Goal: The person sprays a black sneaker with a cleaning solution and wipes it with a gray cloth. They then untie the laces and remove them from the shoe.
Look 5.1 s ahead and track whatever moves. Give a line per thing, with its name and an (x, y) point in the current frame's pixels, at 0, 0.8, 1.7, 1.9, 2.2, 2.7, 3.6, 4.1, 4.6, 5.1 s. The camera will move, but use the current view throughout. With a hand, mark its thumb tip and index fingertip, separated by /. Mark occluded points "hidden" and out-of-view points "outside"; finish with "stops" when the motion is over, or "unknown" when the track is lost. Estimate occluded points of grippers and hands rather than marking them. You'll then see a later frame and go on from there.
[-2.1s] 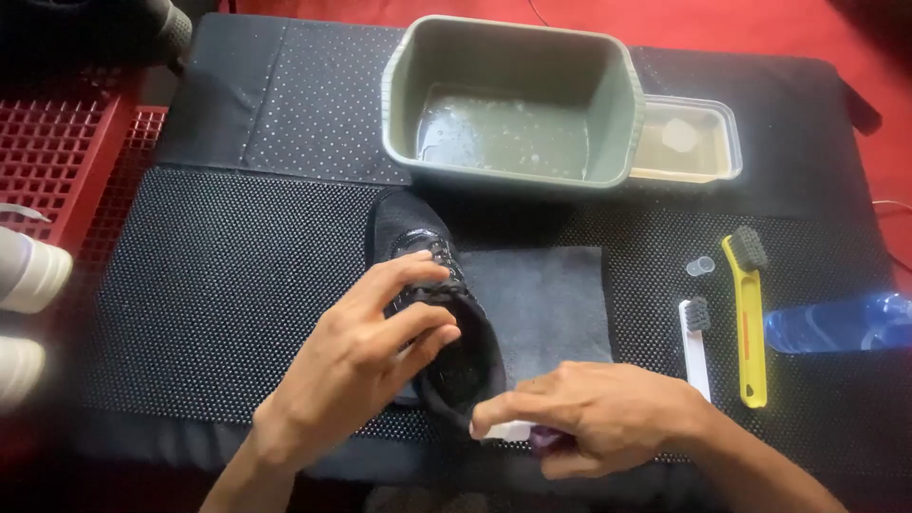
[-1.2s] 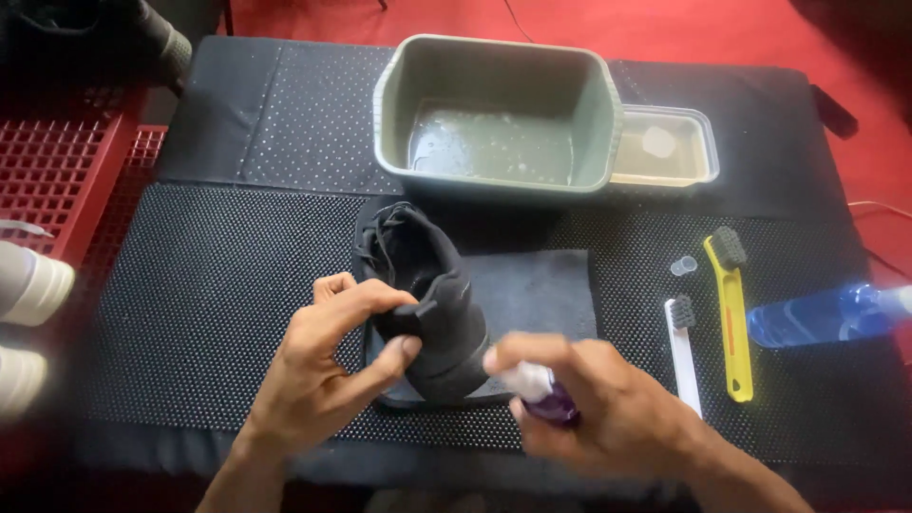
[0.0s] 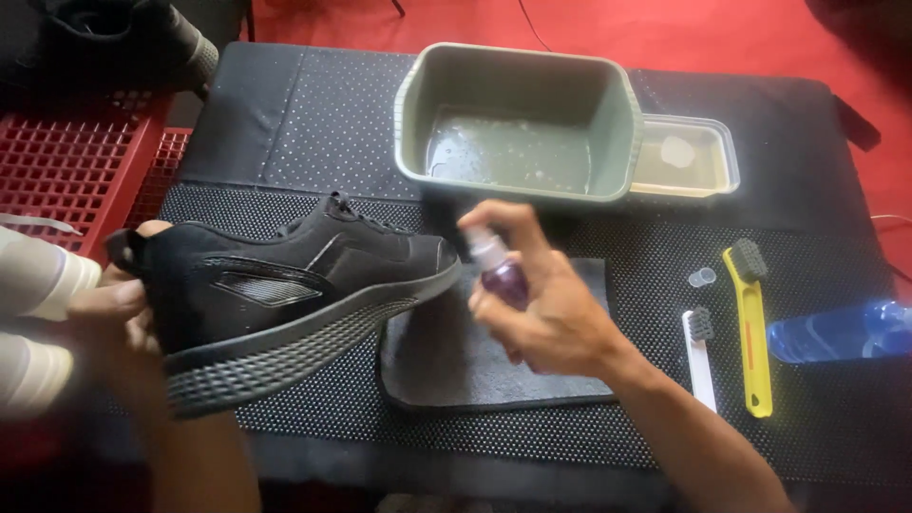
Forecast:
black sneaker: (292, 299) (352, 187) (353, 181) (345, 194) (331, 281) (382, 305) (435, 337) (438, 342) (439, 344) (435, 351)
small purple spray bottle: (500, 275) (504, 295) (473, 371) (560, 360) (726, 269) (683, 245) stops
small clear bottle cap: (701, 278) (701, 278) (701, 278) (701, 278) hidden hidden (683, 288) (760, 205) (726, 218) (725, 222)
left hand: (133, 289)/(165, 242) (268, 178)/(263, 163) (251, 171)/(252, 185) (252, 195)/(279, 187) (315, 336)/(306, 259) (378, 444)/(365, 426) (448, 456)/(430, 478) (445, 448)/(448, 474) (450, 449)/(451, 474) outside/(440, 482)
right hand: (475, 300)/(466, 228) (463, 294)/(472, 247) (469, 406)/(412, 364) (543, 393)/(539, 305) (709, 265)/(750, 216) (669, 251)/(697, 203) (679, 291)/(676, 286) (748, 210)/(768, 194) (719, 221)/(720, 207) (716, 227)/(719, 215)

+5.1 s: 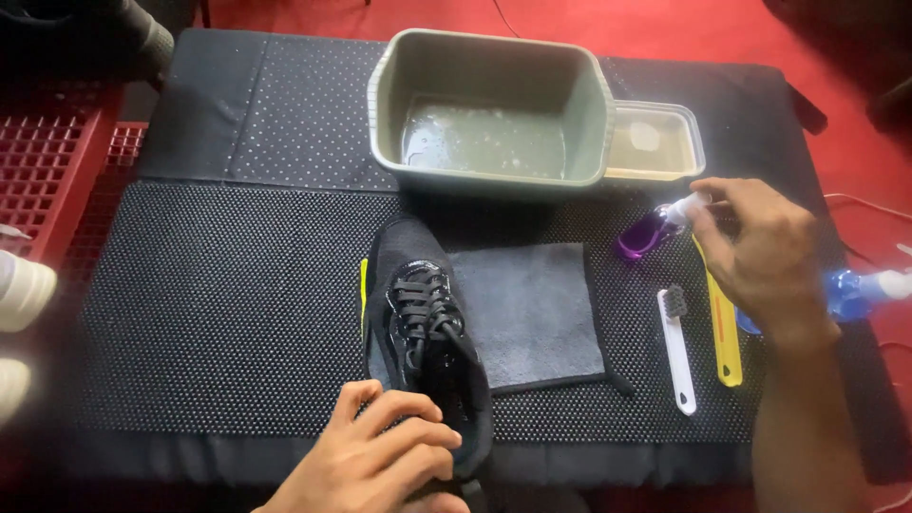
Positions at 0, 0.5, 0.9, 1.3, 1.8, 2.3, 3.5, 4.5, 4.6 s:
black sneaker: (425, 339) (430, 330) (430, 330) (430, 330) (427, 340) (419, 332) (426, 253) (433, 267) (432, 269)
small purple spray bottle: (656, 228) (730, 178) (743, 170) (748, 159) stops
small clear bottle cap: (698, 201) (800, 148) (803, 126) stops
gray cloth: (516, 316) (516, 316) (516, 316) (516, 316) (513, 314) (532, 283) (510, 283) (539, 234) (521, 239)
left hand: (472, 502)/(437, 468) (479, 412)/(469, 339) (494, 442)/(464, 396) (411, 361)/(379, 355) (379, 209)/(386, 242) (392, 207)/(404, 199) (398, 118)/(408, 106) (396, 126)/(429, 122) (390, 132)/(421, 128)
right hand: (690, 206)/(692, 195) (730, 167)/(805, 123) (759, 148)/(812, 113) (771, 125)/(861, 96) (571, 277)/(568, 248) (611, 219)/(602, 219) (481, 251)/(462, 210) (479, 154)/(468, 92) (476, 185)/(449, 122)

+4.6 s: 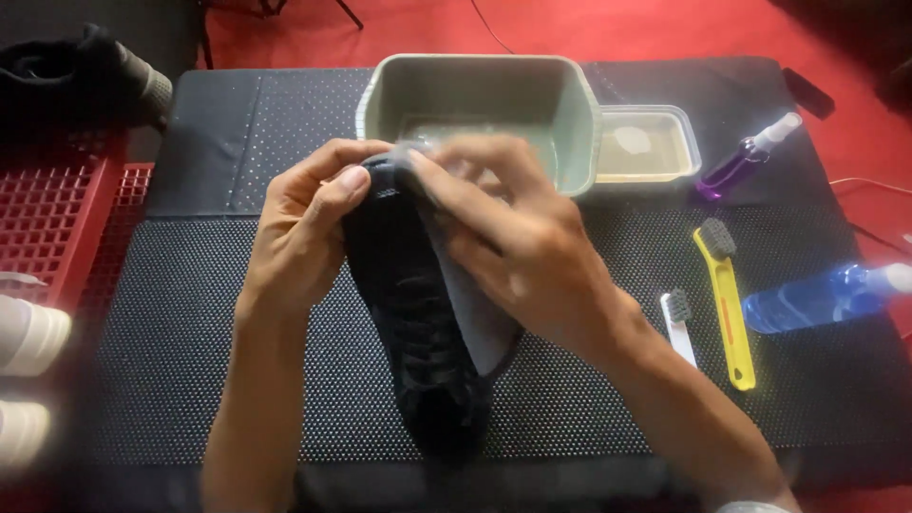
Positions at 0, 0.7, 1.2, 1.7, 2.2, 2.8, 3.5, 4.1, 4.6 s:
black sneaker: (413, 302) (445, 315) (468, 327) (476, 303) (456, 268) (437, 252) (382, 220) (427, 246) (395, 236)
gray cloth: (475, 285) (515, 238) (468, 193) (527, 242) (532, 325) (591, 360) (558, 337) (553, 278) (550, 306)
left hand: (361, 173)/(394, 164) (363, 218)/(415, 201) (411, 242)/(470, 197) (415, 202)/(460, 170) (384, 176)/(426, 156) (323, 154)/(357, 165) (226, 141)/(245, 170) (284, 165)/(315, 188) (249, 163)/(344, 106)
right hand: (450, 217)/(416, 160) (532, 214)/(514, 165) (519, 261)/(472, 215) (558, 300)/(528, 243) (563, 413)/(528, 364) (656, 416)/(626, 371) (601, 337)/(595, 303) (567, 325)/(560, 287) (604, 322)/(601, 269)

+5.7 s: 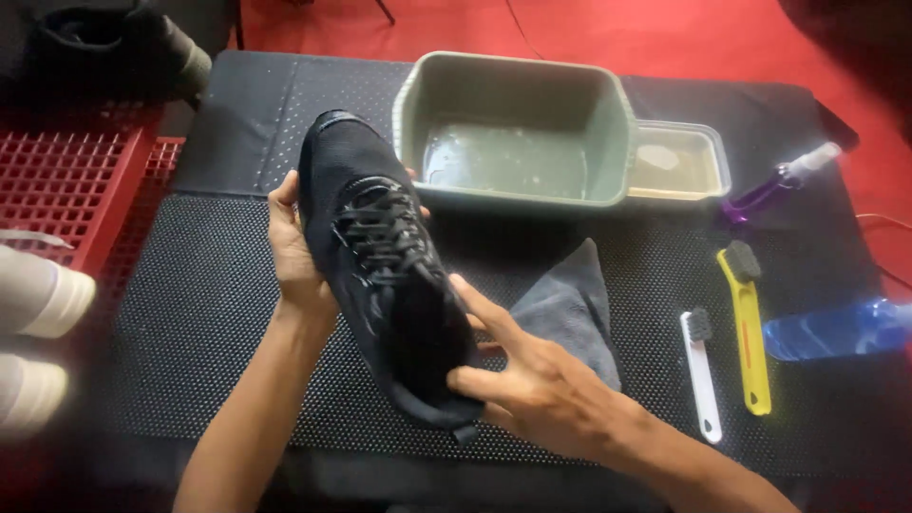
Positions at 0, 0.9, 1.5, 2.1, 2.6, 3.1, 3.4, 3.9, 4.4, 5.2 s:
black sneaker: (385, 271) (305, 134) (310, 133) (280, 108) stops
black sneaker: (107, 54) (107, 54) (107, 54) (107, 54) (107, 54) (100, 47) (75, 40) (139, 168) (420, 277) (482, 272)
gray cloth: (567, 316) (567, 316) (567, 316) (567, 316) (567, 316) (567, 316) (567, 316) (567, 316) (572, 330) (606, 294)
black shoelace: hidden hidden hidden hidden hidden hidden hidden (48, 121) (407, 269) (479, 268)
left hand: (296, 174)/(335, 180) (277, 224)/(233, 160) (328, 207)/(270, 175) (300, 176)/(243, 138) (140, 42)/(123, 24) (198, 60)/(119, 39) (157, 57)/(87, 42) (264, 284)/(183, 291) (421, 418)/(423, 425) (459, 413)/(435, 349)
right hand: (481, 388)/(460, 390) (316, 224)/(297, 171) (408, 298)/(394, 284) (416, 295)/(414, 284) (416, 299)/(403, 277) (416, 288)/(403, 272) (419, 292)/(405, 276) (452, 329)/(442, 284) (565, 387)/(556, 331) (581, 327)/(595, 285)

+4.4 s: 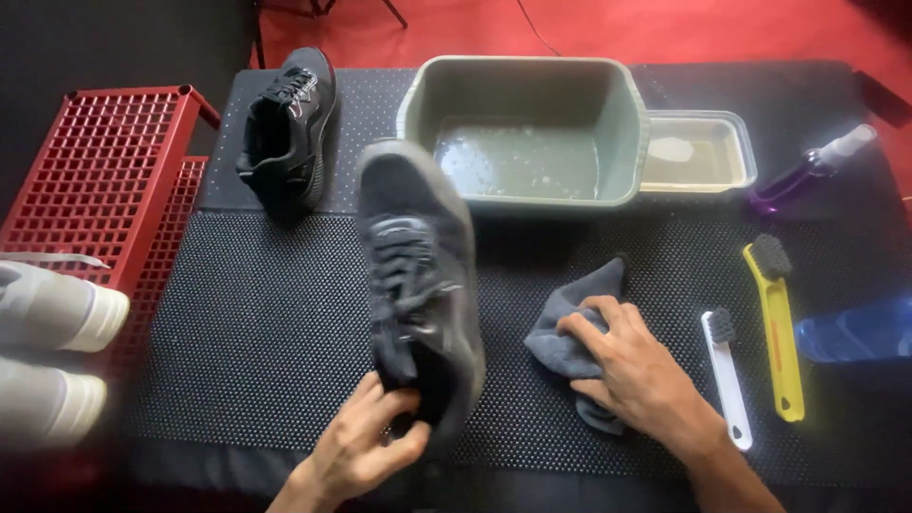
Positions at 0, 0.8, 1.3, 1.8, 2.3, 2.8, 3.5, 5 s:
black sneaker: (419, 285) (482, 276) stops
gray cloth: (581, 331) (620, 293) (619, 290) (617, 291) (618, 289) (620, 289) (652, 286) (668, 218)
black shoelace: (405, 278) (475, 274) (475, 274) (475, 274) (475, 274) (475, 274) (475, 274) (538, 247)
left hand: (422, 424)/(424, 430) (457, 418)/(434, 355) (437, 347)/(428, 310) (433, 333)/(431, 300) (433, 328)/(433, 299) (430, 323)/(434, 302) (430, 307)/(430, 262) (508, 257)/(517, 263)
right hand: (573, 390)/(562, 333) (589, 328)/(602, 285) (586, 321)/(598, 281) (584, 322)/(596, 280) (585, 322)/(597, 282) (585, 322)/(597, 283) (622, 325)/(639, 258) (574, 277)/(573, 268)

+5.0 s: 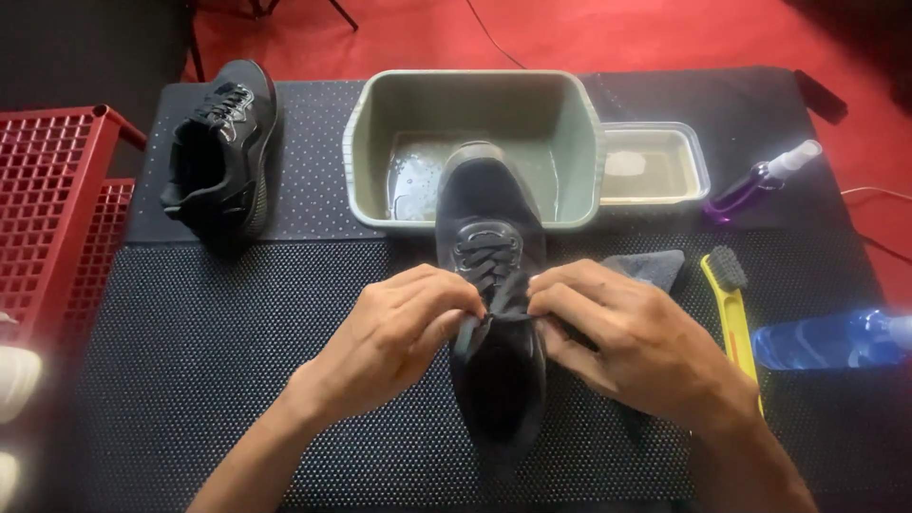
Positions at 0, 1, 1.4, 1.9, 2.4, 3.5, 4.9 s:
black shoelace: (496, 296) (510, 317) (513, 322) (502, 321) (502, 316) (484, 320) (485, 318)
left hand: (463, 314)/(474, 314) (508, 322)/(513, 305) (506, 325)/(513, 315) (506, 337)/(509, 294) (503, 332)/(498, 251) (464, 326)/(472, 316) (235, 236)/(263, 205)
right hand: (536, 326)/(534, 317) (623, 365)/(611, 387) (810, 390)/(797, 413) (611, 341)/(623, 363) (533, 319)/(532, 313) (503, 353)/(498, 334) (622, 261)/(633, 224)

